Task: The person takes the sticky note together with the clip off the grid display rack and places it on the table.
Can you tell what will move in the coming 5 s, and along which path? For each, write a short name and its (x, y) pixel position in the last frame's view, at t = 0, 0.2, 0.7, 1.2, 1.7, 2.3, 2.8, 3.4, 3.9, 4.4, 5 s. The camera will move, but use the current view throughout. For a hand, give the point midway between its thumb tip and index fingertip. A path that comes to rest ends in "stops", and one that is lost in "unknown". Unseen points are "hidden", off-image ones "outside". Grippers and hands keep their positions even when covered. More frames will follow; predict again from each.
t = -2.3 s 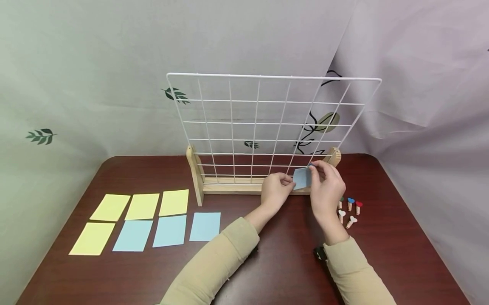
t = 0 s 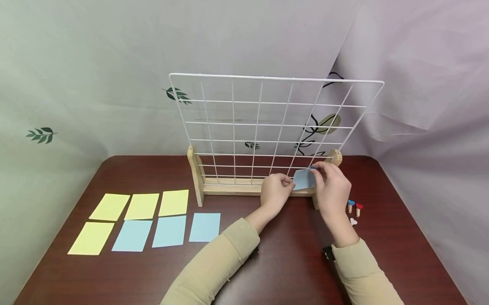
light blue sticky note: (304, 179) (305, 180) (305, 181) (302, 182) (294, 184) (277, 185) (262, 188) (250, 200) (244, 211) (241, 217) (240, 218)
wooden clip with blue heart: (313, 168) (313, 167) (315, 167) (318, 168) (321, 172) (331, 176) (345, 183) (357, 196) (362, 207) (370, 214) (368, 223)
left hand: (292, 184) (291, 184) (291, 186) (288, 189) (279, 193) (262, 195) (246, 200) (234, 211) (228, 221) (226, 227) (224, 229)
right hand: (312, 166) (314, 164) (316, 165) (318, 166) (323, 169) (332, 174) (346, 182) (358, 194) (365, 206) (372, 212) (371, 222)

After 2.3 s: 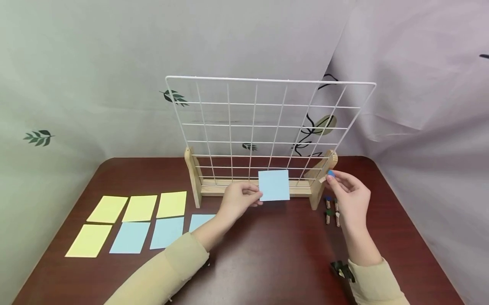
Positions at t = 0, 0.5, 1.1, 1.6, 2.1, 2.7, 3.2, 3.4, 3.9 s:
light blue sticky note: (274, 186) (259, 189) (247, 201) (242, 212) (239, 217) stops
wooden clip with blue heart: (327, 176) (340, 183) (352, 195) (357, 206) (365, 213) (364, 222) (362, 225) (360, 227) (358, 226)
left hand: (259, 195) (244, 200) (232, 211) (226, 222) (224, 227) (222, 229) stops
right hand: (328, 174) (342, 181) (353, 194) (360, 205) (367, 211) (366, 221) (361, 225) stops

